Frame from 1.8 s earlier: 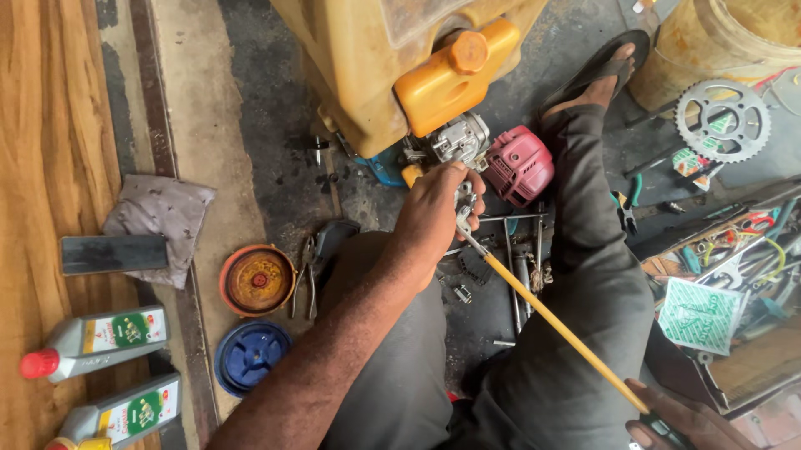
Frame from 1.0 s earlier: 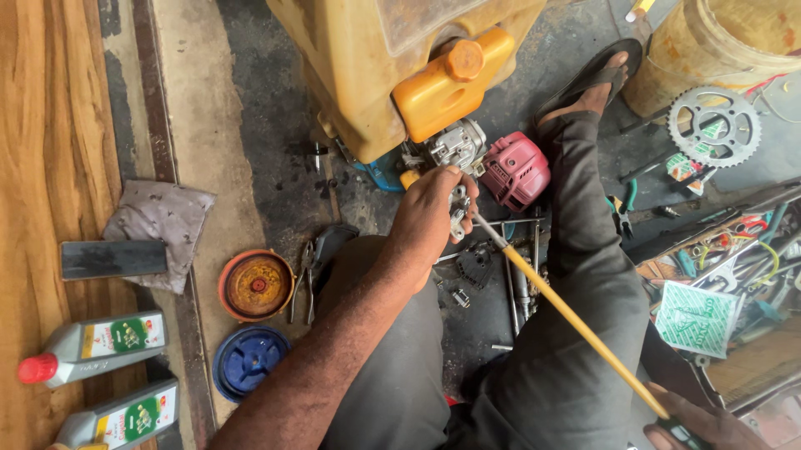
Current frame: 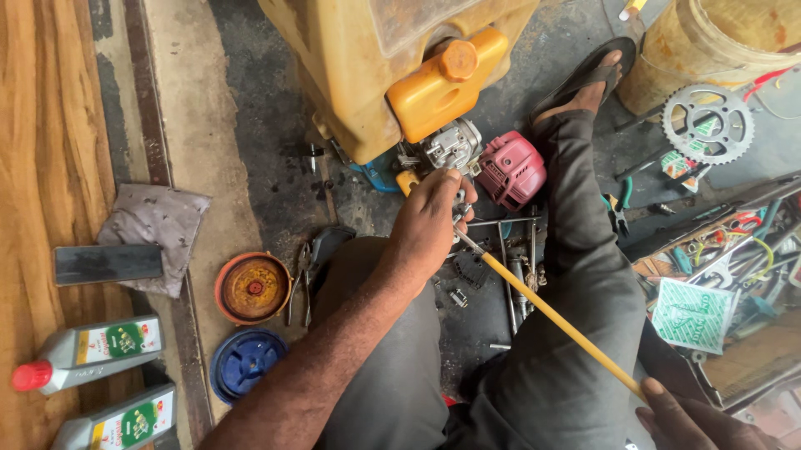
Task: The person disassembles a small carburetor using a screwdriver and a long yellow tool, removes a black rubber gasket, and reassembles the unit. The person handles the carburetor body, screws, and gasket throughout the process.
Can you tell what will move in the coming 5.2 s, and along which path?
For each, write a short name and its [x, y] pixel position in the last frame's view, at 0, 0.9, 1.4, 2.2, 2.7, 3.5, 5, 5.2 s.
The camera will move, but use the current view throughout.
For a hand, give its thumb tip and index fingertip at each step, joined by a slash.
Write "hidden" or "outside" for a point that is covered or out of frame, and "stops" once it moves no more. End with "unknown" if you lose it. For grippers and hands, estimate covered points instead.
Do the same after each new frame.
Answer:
small metal carburetor: [459, 211] [467, 212] [460, 219] [450, 203] [447, 204] [445, 215] [408, 242] [405, 240]
long yellow-shafted screwdriver: [571, 331] [579, 335] [574, 339] [552, 346] [552, 347] [558, 344] [526, 356] [523, 346]
left hand: [452, 175]/[470, 199] [461, 173]/[476, 198] [458, 180]/[473, 204] [443, 169]/[459, 195] [440, 171]/[455, 193] [439, 176]/[455, 204] [408, 199]/[421, 224] [405, 200]/[418, 222]
right hand: [643, 413]/[653, 389] [654, 430]/[669, 398] [667, 436]/[669, 405] [652, 415]/[621, 411] [627, 419]/[630, 384] outside/[654, 416] [574, 446]/[592, 410] [573, 437]/[590, 402]

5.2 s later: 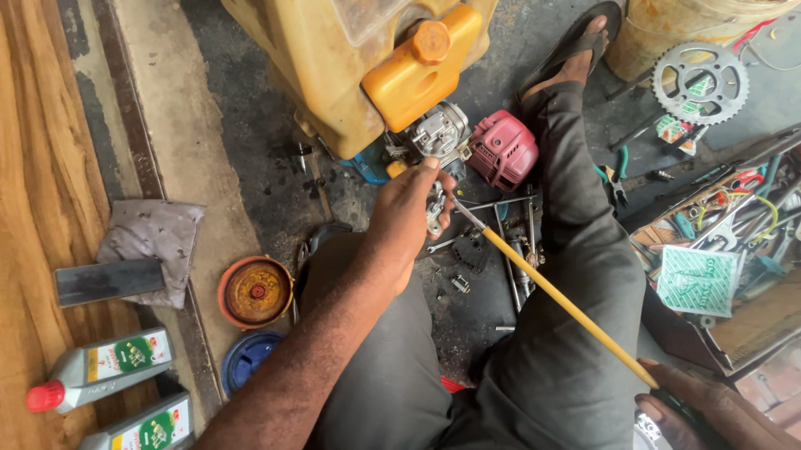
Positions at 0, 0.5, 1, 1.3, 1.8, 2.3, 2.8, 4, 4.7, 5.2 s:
small metal carburetor: [436, 209] [432, 207] [433, 201] [439, 211] [360, 209] [320, 145] [320, 126] [319, 141] [327, 147] [332, 159]
long yellow-shafted screwdriver: [572, 310] [564, 305] [557, 312] [572, 336] [545, 338] [506, 288] [493, 268] [508, 288] [511, 294] [478, 287]
left hand: [433, 164]/[448, 188] [431, 161]/[445, 188] [432, 187]/[431, 192] [441, 192]/[444, 224] [371, 191]/[379, 217] [326, 122]/[334, 147] [329, 104]/[335, 130] [327, 118]/[335, 143] [336, 131]/[340, 155] [336, 162]/[326, 152]
right hand: [641, 400]/[656, 361] [627, 391]/[643, 351] [636, 388]/[636, 364] [666, 414]/[659, 395] [651, 387]/[634, 392] [600, 346]/[584, 345] [563, 319]/[554, 303] [601, 348]/[585, 351] [596, 378]/[585, 348] [549, 361]/[548, 343]

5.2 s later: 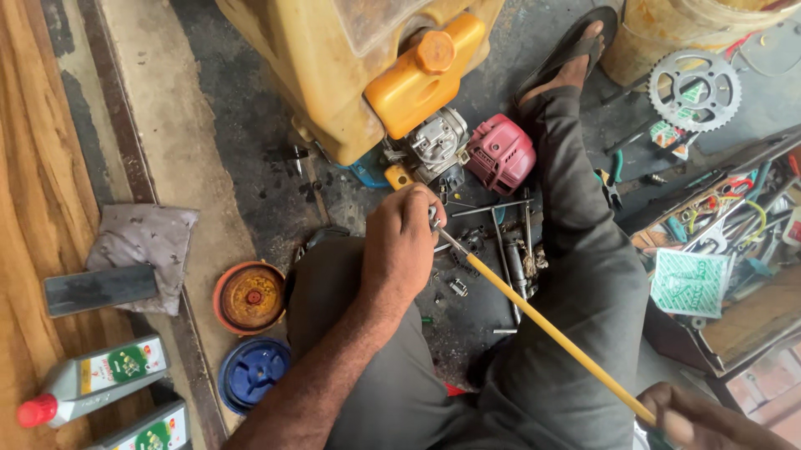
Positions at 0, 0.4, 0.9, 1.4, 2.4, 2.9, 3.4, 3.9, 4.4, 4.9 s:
small metal carburetor: [432, 217] [430, 228] [430, 234] [444, 234] [396, 234] [381, 249] [383, 235] [380, 229] [376, 226] [351, 225]
long yellow-shafted screwdriver: [559, 339] [557, 342] [552, 342] [563, 348] [522, 345] [537, 339] [523, 330] [522, 329] [522, 331] [494, 342]
left hand: [433, 219]/[429, 212] [433, 230]/[428, 222] [435, 242]/[430, 230] [445, 223]/[445, 236] [402, 216]/[404, 242] [372, 217]/[395, 239] [374, 211]/[397, 233] [370, 204]/[392, 228] [364, 201]/[384, 225] [338, 199]/[357, 219]
right hand: [653, 430]/[648, 407] [652, 432]/[646, 406] [551, 218]/[557, 188] [634, 348]/[614, 333] [620, 414]/[596, 408] [609, 414]/[600, 376] [596, 399]/[588, 367] [592, 397]/[582, 370] [597, 396]/[587, 363] [556, 368]/[551, 332]

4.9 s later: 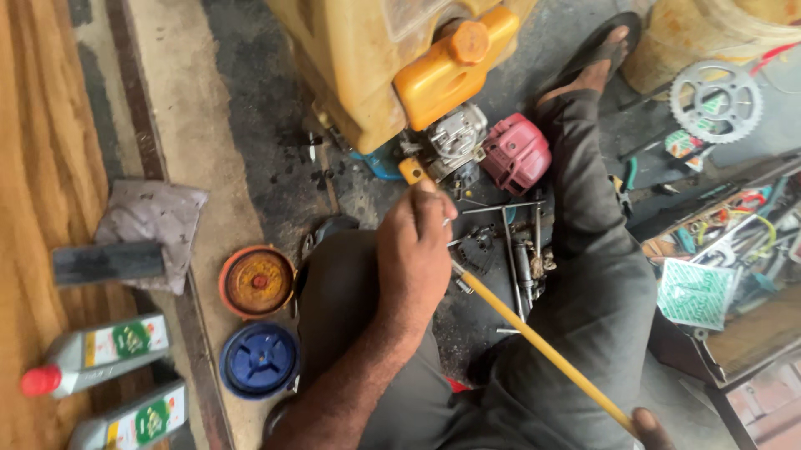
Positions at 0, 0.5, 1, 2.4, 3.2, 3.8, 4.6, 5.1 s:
small metal carburetor: [443, 219] [392, 196] [409, 221] [423, 240] [423, 230] [403, 225] [424, 250] [416, 251]
long yellow-shafted screwdriver: [552, 356] [528, 359] [538, 363] [573, 332] [576, 324] [570, 326] [563, 347] [452, 314]
left hand: [432, 187]/[447, 212] [377, 166]/[397, 188] [394, 190]/[418, 218] [409, 199]/[431, 226] [408, 194]/[430, 223] [415, 196]/[424, 225] [446, 228]/[446, 253] [394, 206]/[431, 244]
right hand: [628, 392]/[620, 350] [575, 391]/[573, 349] [606, 428]/[605, 381] [653, 425]/[656, 382] [659, 424]/[665, 382] [646, 377]/[657, 365] outside/[644, 449] [466, 348]/[474, 339]

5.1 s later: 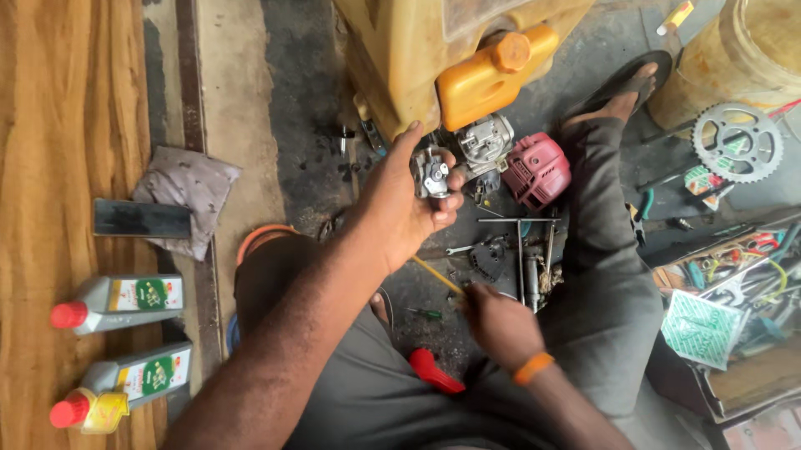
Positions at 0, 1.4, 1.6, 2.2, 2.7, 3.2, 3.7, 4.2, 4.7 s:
small metal carburetor: [432, 174] [373, 133] [378, 118] [384, 144] [439, 194] [434, 202] [432, 200] [435, 201] [438, 204]
long yellow-shafted screwdriver: [453, 286] [319, 186] [371, 231] stops
small green-handled screwdriver: [425, 312] hidden hidden [426, 219] [508, 204] [466, 202] stops
left hand: [418, 129]/[446, 167] [356, 108]/[386, 122] [364, 97]/[389, 110] [370, 124]/[398, 133] [432, 161]/[454, 190] [427, 170]/[449, 198] stops
right hand: [463, 306]/[472, 301] [382, 247]/[389, 247] [372, 246]/[377, 243] [427, 226]/[427, 219] [532, 218]/[533, 205] [479, 214]/[484, 204] [477, 211]/[484, 200] [479, 212]/[485, 201] [480, 217]/[489, 206]

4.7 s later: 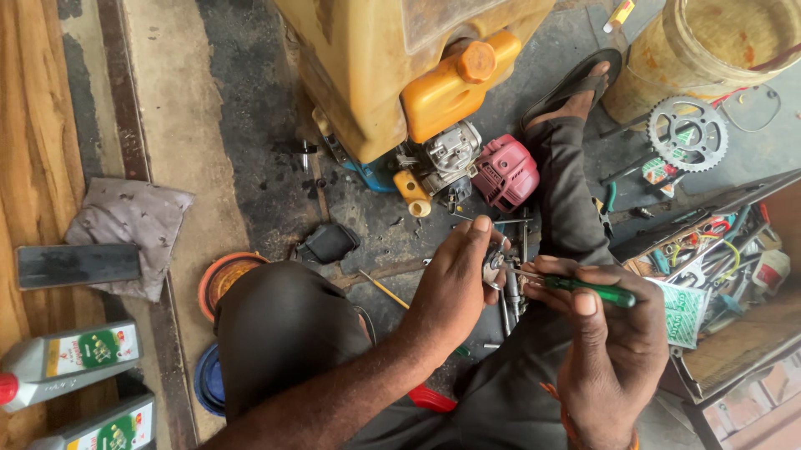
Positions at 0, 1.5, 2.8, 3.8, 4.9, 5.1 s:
small metal carburetor: [494, 262] [506, 269] [500, 272] [497, 261] [457, 233] [423, 210]
small green-handled screwdriver: [574, 285] [594, 289] [574, 293] [579, 291] [572, 248] hidden
left hand: [478, 222]/[502, 248] [499, 227]/[527, 263] [488, 225]/[512, 259] [486, 217]/[514, 251] [440, 196]/[476, 226] [401, 174]/[442, 198]
right hand: [583, 295]/[589, 275] [605, 301]/[609, 281] [580, 300]/[588, 290] [579, 301]/[595, 292] [573, 247]/[567, 243] [415, 279]/[411, 268]

